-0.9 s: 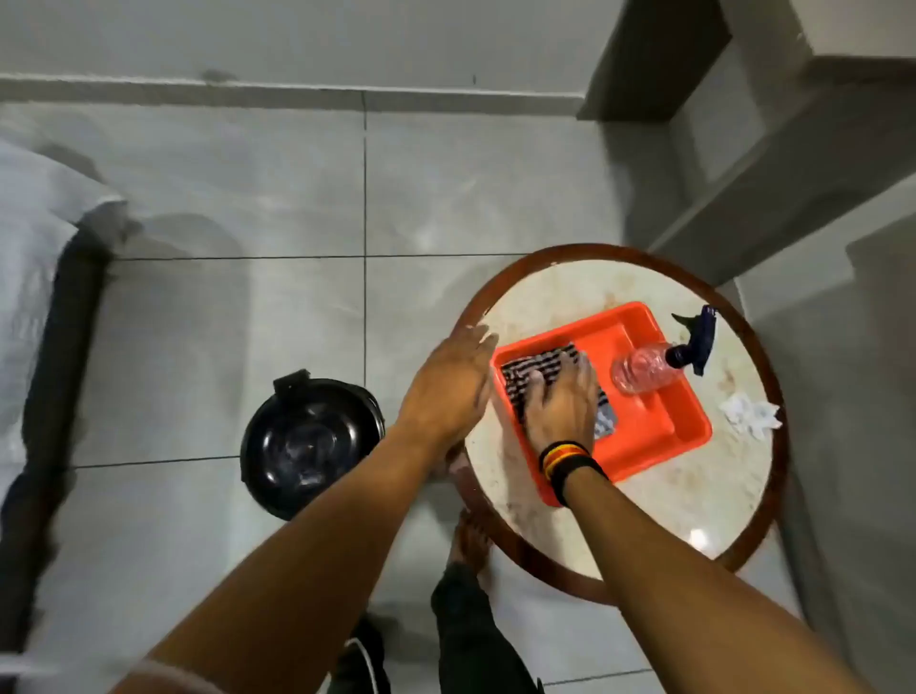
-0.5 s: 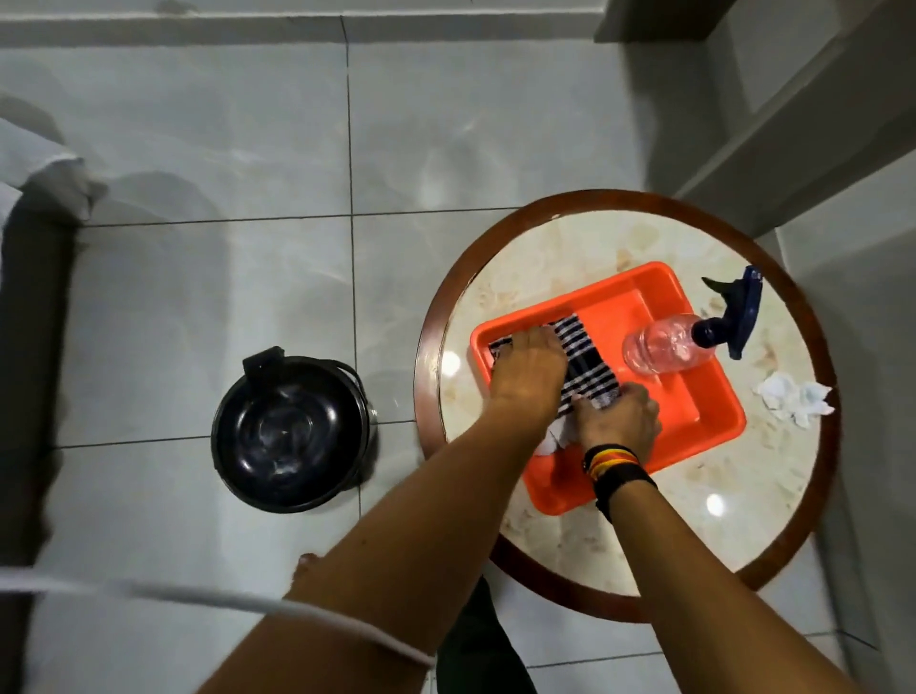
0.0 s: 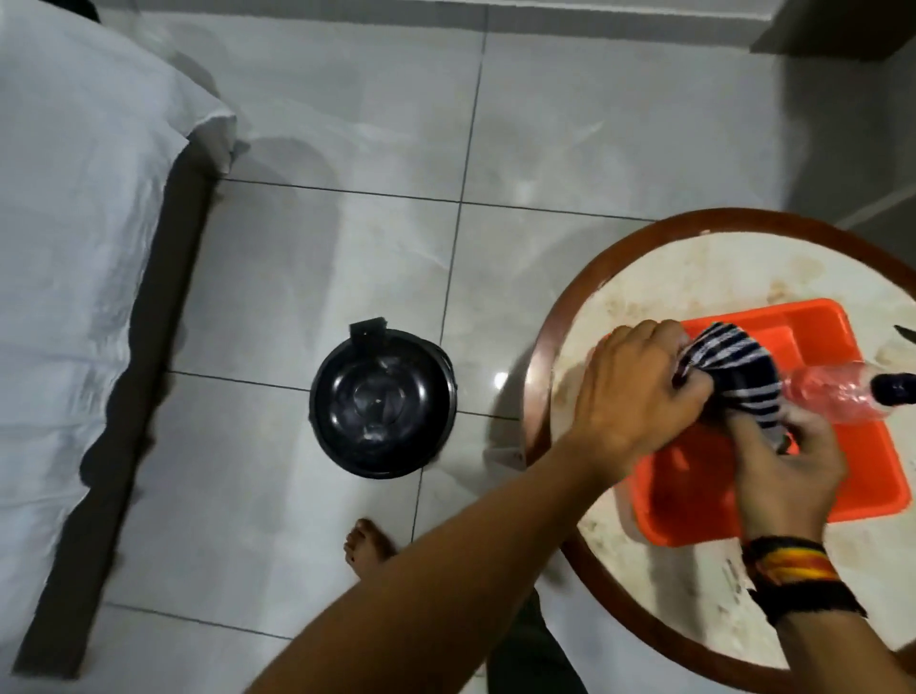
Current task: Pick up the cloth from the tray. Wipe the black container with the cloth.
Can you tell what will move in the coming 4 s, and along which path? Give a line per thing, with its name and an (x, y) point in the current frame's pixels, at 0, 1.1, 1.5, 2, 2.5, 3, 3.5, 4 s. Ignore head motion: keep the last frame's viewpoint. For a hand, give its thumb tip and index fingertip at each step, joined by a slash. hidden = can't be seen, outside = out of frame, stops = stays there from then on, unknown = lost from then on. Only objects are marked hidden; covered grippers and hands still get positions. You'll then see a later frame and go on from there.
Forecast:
black and white checked cloth: (734, 378) (377, 386) (392, 375) (353, 357) (395, 386) (396, 396) (393, 419) (383, 422)
left hand: (693, 370)/(679, 348) (385, 449)/(321, 387) (387, 457)/(323, 387) (390, 452)/(323, 389) (390, 453)/(324, 389) (390, 449)/(324, 387) (316, 427)/(351, 341) (320, 435)/(357, 339)
right hand: (729, 407)/(748, 403) (361, 391)/(387, 353) (384, 378)/(398, 345) (336, 368)/(334, 343) (385, 402)/(390, 367) (383, 421)/(384, 387) (382, 446)/(380, 411) (377, 460)/(359, 422)

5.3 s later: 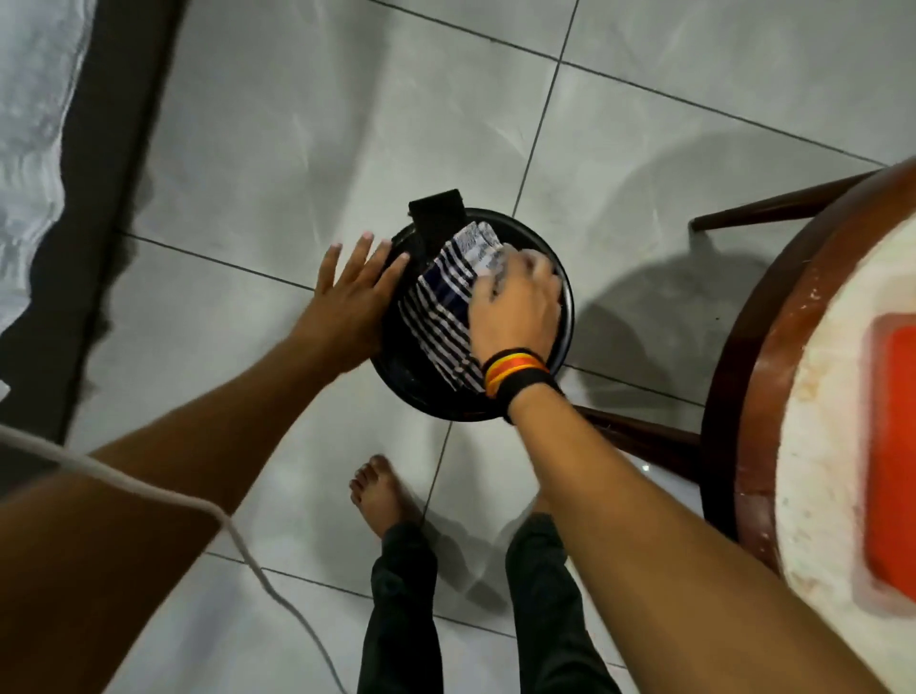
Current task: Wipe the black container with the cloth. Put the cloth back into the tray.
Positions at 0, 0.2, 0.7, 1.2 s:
black and white checked cloth: (461, 302) (464, 305) (554, 321) outside
left hand: (387, 339)/(398, 254) (422, 319)/(407, 302) (514, 323)/(500, 330) outside
right hand: (489, 276)/(505, 250) (496, 311)/(532, 270) (585, 341)/(589, 345) outside

